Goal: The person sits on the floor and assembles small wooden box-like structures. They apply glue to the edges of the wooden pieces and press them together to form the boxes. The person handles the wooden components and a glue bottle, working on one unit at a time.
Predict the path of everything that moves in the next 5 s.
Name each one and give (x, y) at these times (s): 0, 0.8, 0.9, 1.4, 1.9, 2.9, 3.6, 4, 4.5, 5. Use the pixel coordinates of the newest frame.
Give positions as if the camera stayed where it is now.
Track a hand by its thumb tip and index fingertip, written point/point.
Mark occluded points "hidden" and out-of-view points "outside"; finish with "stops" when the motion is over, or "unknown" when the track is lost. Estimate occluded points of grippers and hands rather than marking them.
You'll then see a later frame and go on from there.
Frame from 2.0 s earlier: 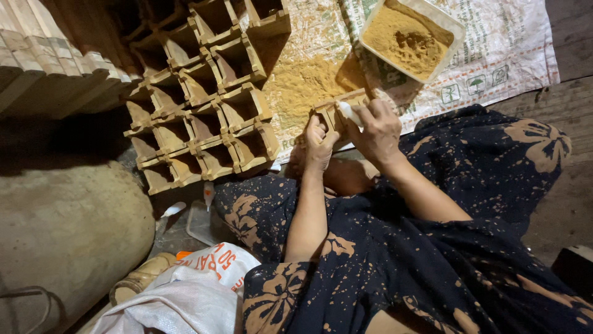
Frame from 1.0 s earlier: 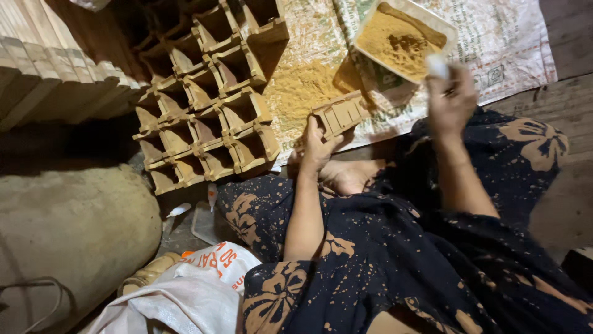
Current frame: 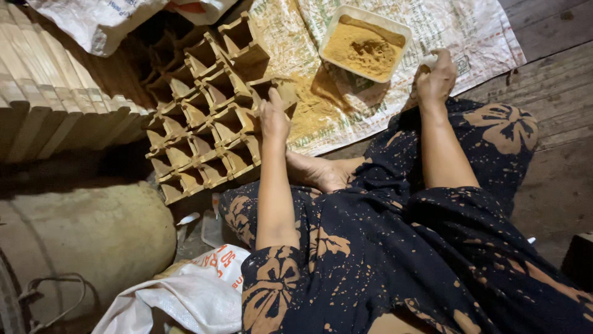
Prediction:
small slatted wooden box: (276, 96) (287, 102) (294, 108) (316, 121) (305, 118) stops
small white glue bottle: (428, 63) (414, 74) stops
left hand: (285, 117)/(273, 91) (294, 117)/(283, 113) (303, 122)/(286, 114) (321, 140)/(306, 128) (312, 134)/(288, 131) (304, 128)/(290, 125) (306, 129)/(298, 126) stops
right hand: (432, 67)/(434, 51) (405, 75)/(406, 80) (369, 97)/(372, 92) (322, 131)/(324, 131) (511, 80)/(501, 65) (348, 58)/(352, 60) (319, 112)/(317, 111) (316, 130)/(313, 112) (312, 135)/(310, 118) (313, 132)/(311, 117)

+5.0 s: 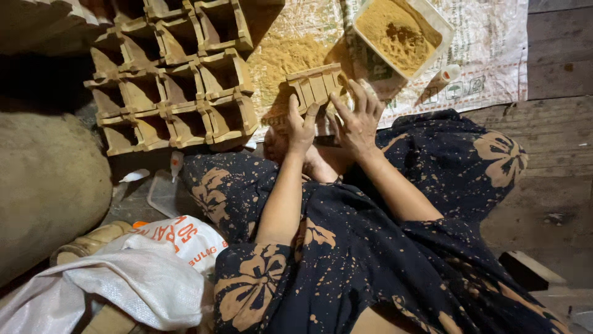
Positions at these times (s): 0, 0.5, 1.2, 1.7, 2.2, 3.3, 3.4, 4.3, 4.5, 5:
right hand: (327, 111)/(331, 95) (385, 48)/(377, 60) (334, 93)/(336, 97) (321, 110)/(319, 102) (316, 115)/(317, 106) (338, 100)/(350, 91) (325, 104)/(335, 91) (326, 102)/(328, 95) (395, 43)/(397, 52) (371, 59)/(372, 67)

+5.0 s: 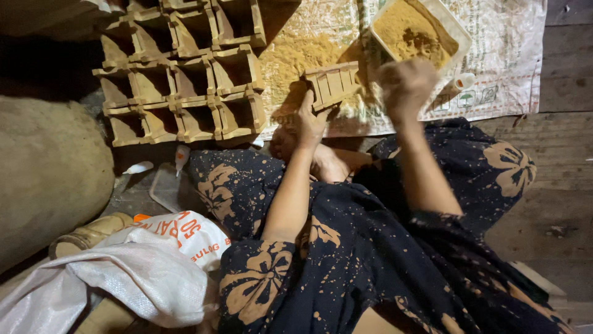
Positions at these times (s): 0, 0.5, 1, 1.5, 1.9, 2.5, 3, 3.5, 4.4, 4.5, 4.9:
left hand: (331, 106)/(316, 90) (317, 107)/(315, 92) (319, 105)/(316, 92) (320, 103)/(321, 91) (323, 104)/(319, 92) (317, 113)/(314, 89) (317, 109)/(310, 90) (328, 107)/(315, 90) (315, 106)/(313, 90) stops
right hand: (385, 63)/(385, 71) (323, 114)/(319, 106) (311, 121)/(313, 104) (323, 116)/(327, 108) (322, 117)/(326, 104) (316, 106)/(323, 67) (328, 69)/(332, 57) (424, 51)/(417, 57) (317, 103)/(326, 93) (321, 101)/(327, 92) (323, 98)/(329, 90)

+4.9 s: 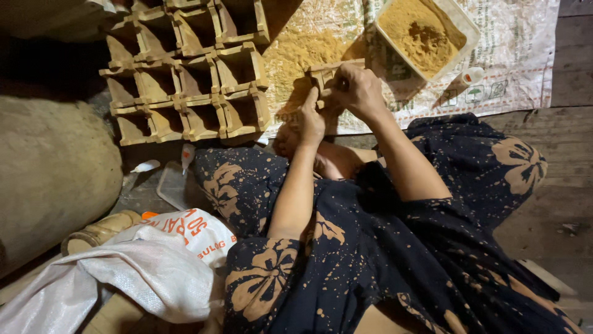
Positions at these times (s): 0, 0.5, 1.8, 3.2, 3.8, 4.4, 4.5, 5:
small white glue bottle: (468, 78) (468, 78) (468, 78) (468, 78) (475, 80) (365, 111) (359, 113) (338, 119)
left hand: (316, 104)/(319, 87) (312, 97)/(320, 87) (340, 101)/(327, 86) (339, 104)/(325, 90) (341, 102)/(327, 88) (336, 104)/(323, 91) (337, 104)/(324, 91) (325, 108)/(318, 88)
right hand: (327, 94)/(334, 86) (328, 89)/(335, 83) (368, 94)/(355, 88) (447, 94)/(487, 88) (463, 74)/(469, 78) (359, 114)/(367, 104) (357, 117)/(364, 106) (343, 120)/(343, 115)

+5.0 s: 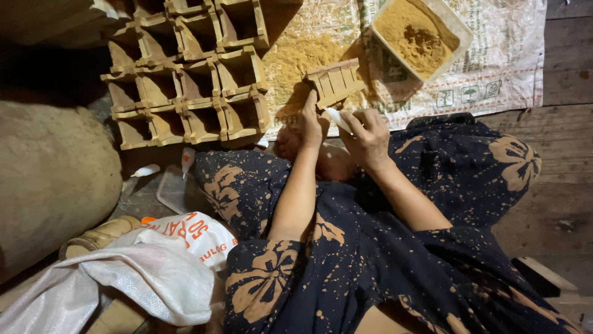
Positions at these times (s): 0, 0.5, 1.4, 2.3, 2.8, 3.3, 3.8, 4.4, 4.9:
small slatted wooden box: (335, 83) (335, 83) (335, 84) (334, 84) (334, 84) (334, 85) (333, 85) (326, 62) (319, 58)
small white glue bottle: (338, 119) (335, 119) (335, 118) (352, 109) (360, 106) (368, 102) (396, 88) (469, 82) (458, 83)
left hand: (324, 111)/(317, 91) (317, 110)/(316, 89) (315, 113)/(314, 91) (332, 102)/(320, 90) (333, 106)/(318, 91) (331, 106)/(315, 90) (334, 105)/(320, 90) (327, 90)/(326, 65) (341, 75)/(313, 51)
right hand: (342, 121)/(342, 115) (340, 123)/(338, 115) (340, 122)/(338, 115) (360, 112)/(356, 107) (367, 109)/(363, 104) (375, 106)/(373, 99) (400, 94)/(407, 90) (459, 79)/(474, 81) (454, 85)/(468, 74)

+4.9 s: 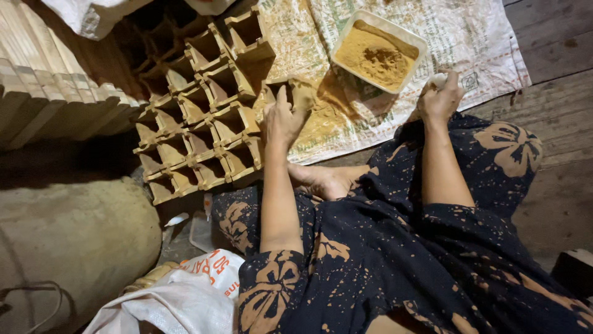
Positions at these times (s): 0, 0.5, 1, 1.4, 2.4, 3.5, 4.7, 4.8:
small slatted wooden box: (289, 96) (292, 107) (320, 115) (315, 123) (308, 119) stops
left hand: (310, 106)/(285, 91) (295, 121)/(296, 133) (324, 150)/(314, 159) (313, 137)/(309, 124) (299, 128)/(301, 140) (302, 130)/(304, 142) (321, 130)/(305, 120) (320, 131)/(305, 120)
right hand: (433, 85)/(441, 72) (455, 94)/(466, 63) (347, 108)/(345, 97) (336, 122)/(333, 109) (336, 118)/(338, 116) (323, 132)/(337, 105) (336, 107)/(339, 111) (327, 115)/(330, 118)

